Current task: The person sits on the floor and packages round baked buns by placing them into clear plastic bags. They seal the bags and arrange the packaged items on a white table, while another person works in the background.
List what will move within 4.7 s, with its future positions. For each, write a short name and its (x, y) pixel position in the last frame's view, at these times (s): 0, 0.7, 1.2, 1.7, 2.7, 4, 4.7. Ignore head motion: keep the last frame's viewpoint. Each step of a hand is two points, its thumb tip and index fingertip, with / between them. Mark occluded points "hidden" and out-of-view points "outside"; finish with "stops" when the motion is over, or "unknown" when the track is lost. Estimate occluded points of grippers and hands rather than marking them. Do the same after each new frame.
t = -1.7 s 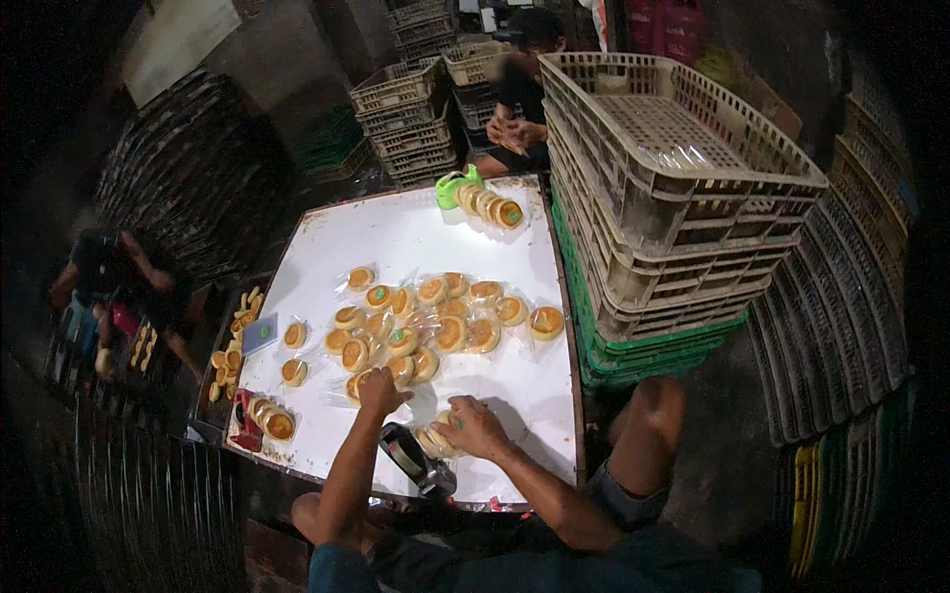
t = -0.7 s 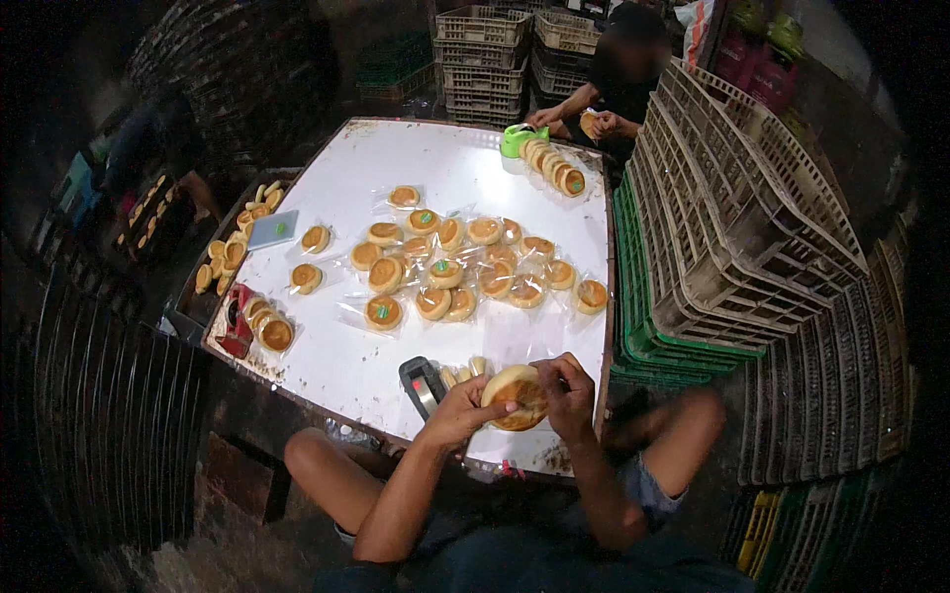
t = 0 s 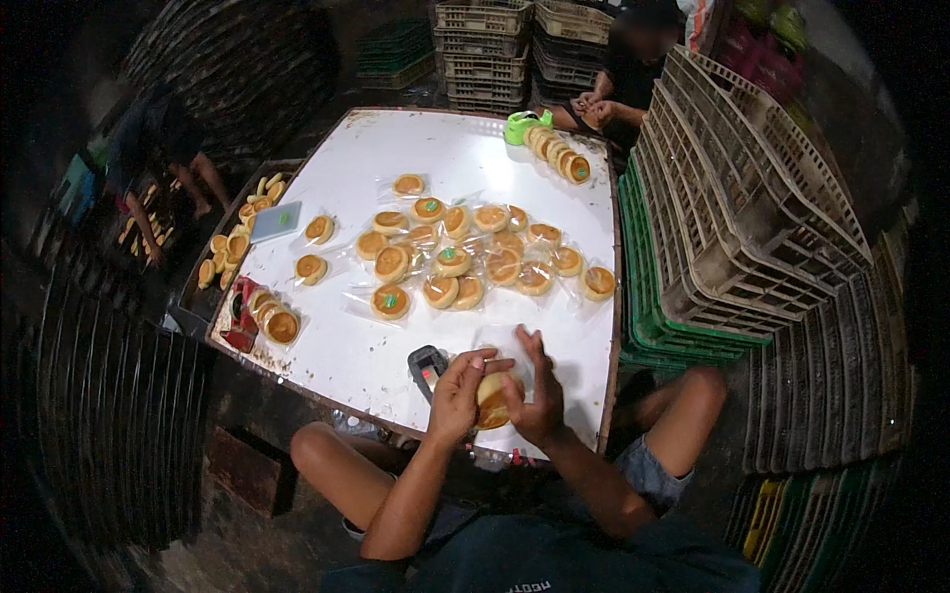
round bun in clear bag: (494, 400) (512, 408) (509, 417) (486, 384) (473, 378) (500, 386) (507, 409)
left hand: (480, 360)/(497, 353) (513, 382)/(510, 384) (502, 374)/(502, 385) (481, 364)/(489, 355) (488, 398)/(480, 352) (511, 383)/(467, 329) (504, 377)/(505, 378)
right hand: (509, 374)/(537, 333) (519, 377)/(521, 364) (517, 382)/(527, 386) (488, 381)/(495, 356) (496, 391)/(504, 398) (539, 371)/(537, 366) (518, 380)/(521, 376)

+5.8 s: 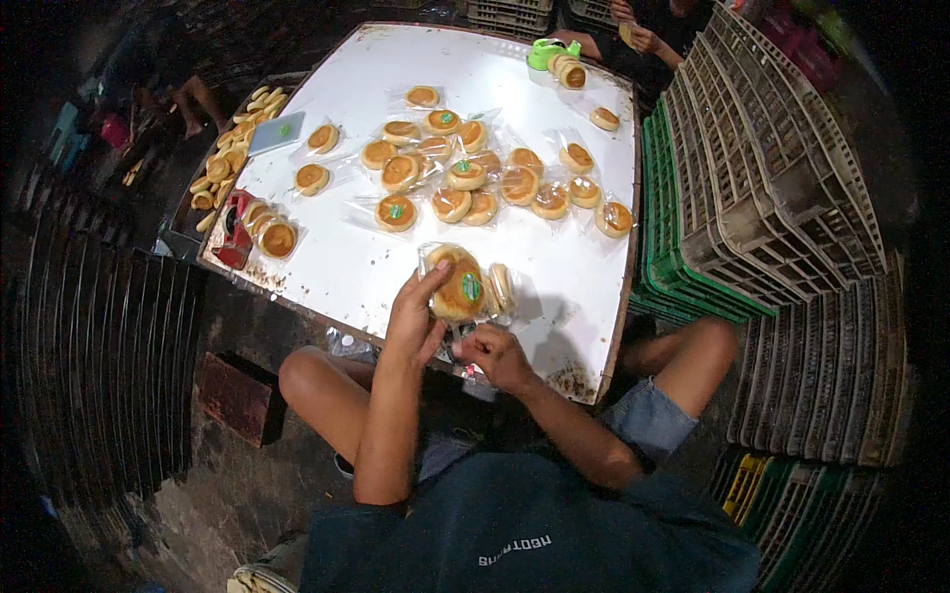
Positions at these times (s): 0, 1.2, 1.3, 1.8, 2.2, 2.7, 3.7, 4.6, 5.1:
round bun in clear bag: (456, 283) (547, 264) (510, 291) (523, 285) stops
round bun in clear bag: (465, 173) (465, 173) (465, 173) (475, 164) (520, 315) (521, 334) (533, 341) (468, 290) (457, 290)
left hand: (445, 265)/(452, 258) (469, 250)/(465, 246) (499, 228)/(478, 214) (478, 171)/(468, 168) (511, 274)/(521, 272) (496, 285)/(516, 282) (524, 293)/(524, 298) (455, 274)/(459, 265) (455, 284)/(452, 259)
right hand: (457, 351)/(466, 353) (524, 286)/(547, 260) (489, 311)/(512, 281) (513, 262)/(549, 239) (541, 273)/(539, 278) (525, 309)/(558, 266) (539, 303)/(542, 299) (471, 338)/(480, 343) (460, 359)/(466, 364)

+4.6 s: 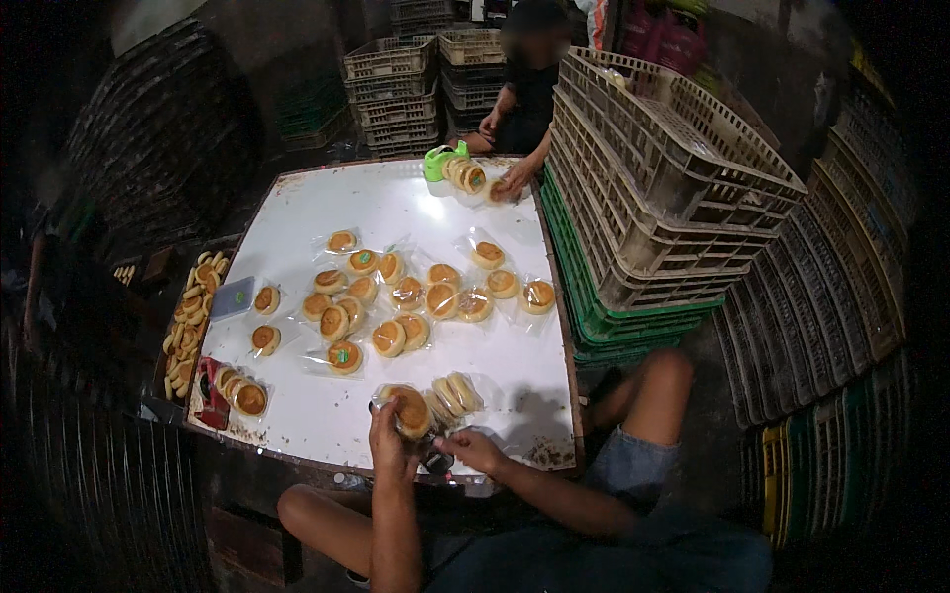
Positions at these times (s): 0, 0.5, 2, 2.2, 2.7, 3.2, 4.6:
round bun in clear bag: (407, 411) (392, 414) (479, 380) (475, 383) (475, 383) (475, 383) hidden
round bun in clear bag: (389, 338) (389, 338) (384, 340) (375, 322) (433, 293) (425, 296) (509, 401)
left hand: (395, 400)/(399, 391) (396, 409)/(389, 389) (405, 341)/(374, 339) (374, 338)/(376, 339) (430, 382)/(427, 375) (445, 389)/(425, 370) (466, 390)/(476, 387)
right hand: (437, 448)/(449, 450) (433, 468)/(441, 472) (460, 404)/(471, 382) (455, 383)/(462, 377) (495, 357)/(513, 346) (433, 316)/(426, 287) (494, 381)/(493, 368)

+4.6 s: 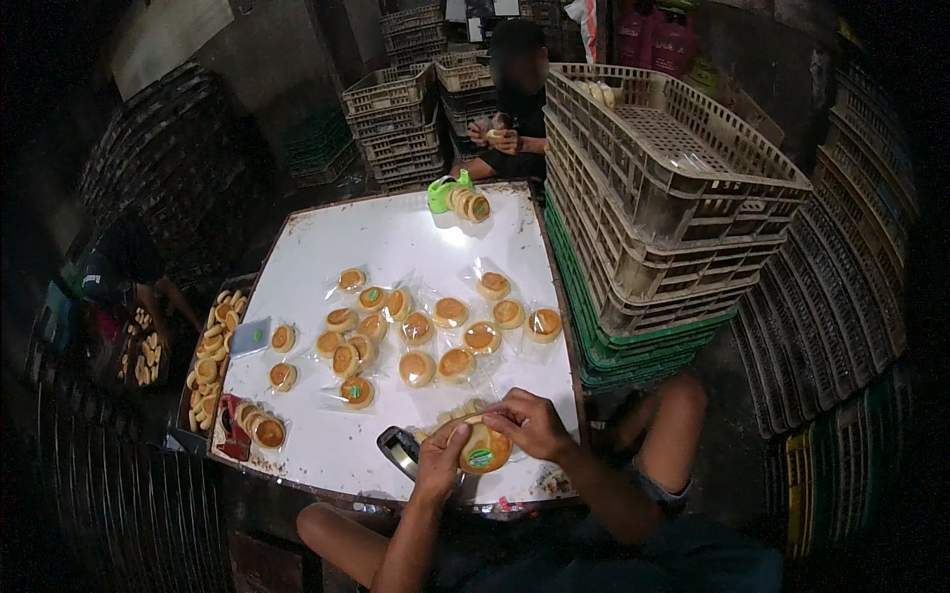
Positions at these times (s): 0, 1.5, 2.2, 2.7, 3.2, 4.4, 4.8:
round bun in clear bag: (482, 448) (468, 468) (431, 442) (393, 437) (435, 442) (493, 408) (493, 408)
round bun in clear bag: (417, 368) (417, 368) (417, 368) (417, 368) (417, 368) (439, 361) (526, 483)
left hand: (465, 426)/(477, 421) (458, 434)/(459, 440) (423, 431)/(435, 420) (408, 430)/(408, 411) (458, 452)/(464, 428) (427, 363)/(435, 354) (480, 447)/(507, 448)
right hand: (492, 417)/(492, 404) (468, 429)/(475, 424) (464, 432)/(470, 425) (453, 494)/(457, 495) (452, 448)/(475, 446) (488, 391)/(494, 377) (505, 433)/(508, 429)

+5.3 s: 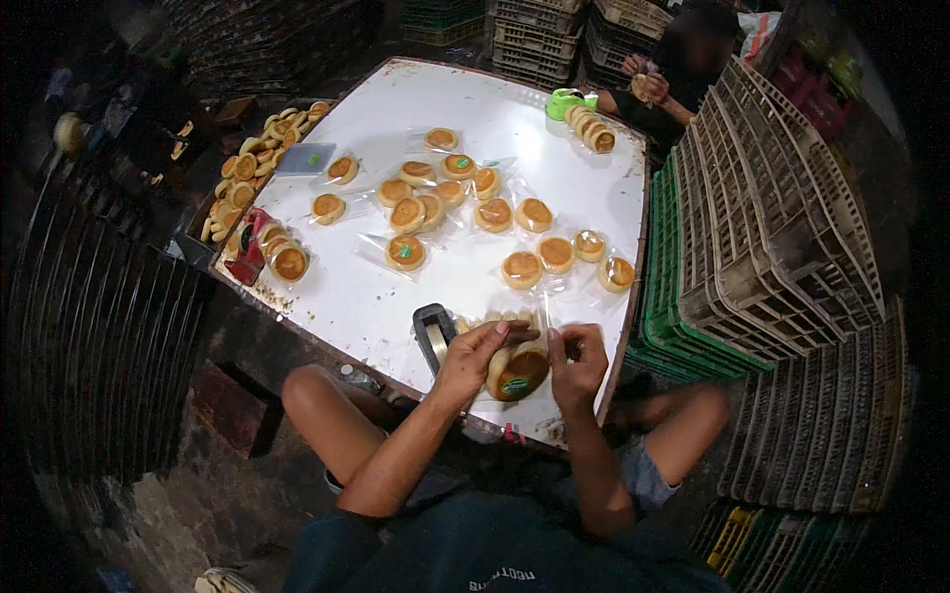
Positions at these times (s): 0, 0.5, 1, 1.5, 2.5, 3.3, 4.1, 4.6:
round bun in clear bag: (518, 372) (522, 362) (512, 382) (502, 374) (465, 333) (565, 304) hidden hidden
row of bagged buns: (518, 332) (518, 332) (518, 332) (518, 332) (518, 332) (518, 332) (570, 299) hidden
left hand: (502, 322)/(526, 327) (518, 350)/(516, 327) (519, 347)/(517, 354) (503, 345)/(492, 343) (473, 340)/(475, 310) (475, 323)/(478, 319) (537, 298)/(530, 289) (896, 188)/(867, 126)
right hand: (555, 337)/(564, 329) (550, 340)/(531, 317) (533, 353)/(537, 348) (511, 363)/(502, 350) (503, 373)/(515, 377) (562, 313)/(584, 298) (561, 315)/(600, 286) unknown

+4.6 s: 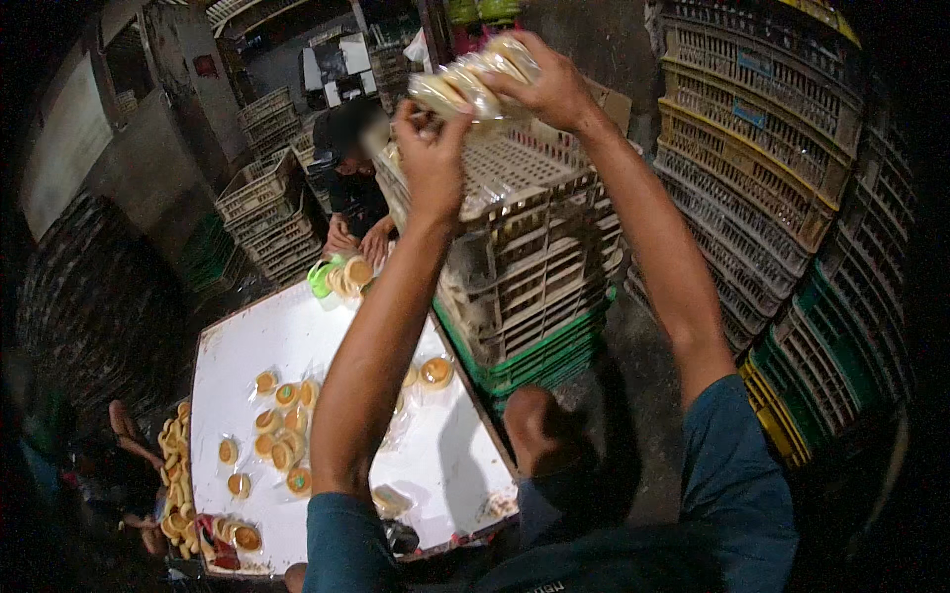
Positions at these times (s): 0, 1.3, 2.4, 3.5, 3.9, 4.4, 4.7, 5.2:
left hand: (465, 107)/(418, 97) outside/(286, 587) (388, 586)/(380, 582) outside/(331, 589) outside outside stops
right hand: (485, 81)/(502, 41) (518, 168)/(533, 162) (568, 155)/(584, 143) (542, 162)/(561, 151) (533, 167)/(556, 158) (528, 168)/(547, 161) (534, 169)/(556, 156) (527, 177)/(555, 169)

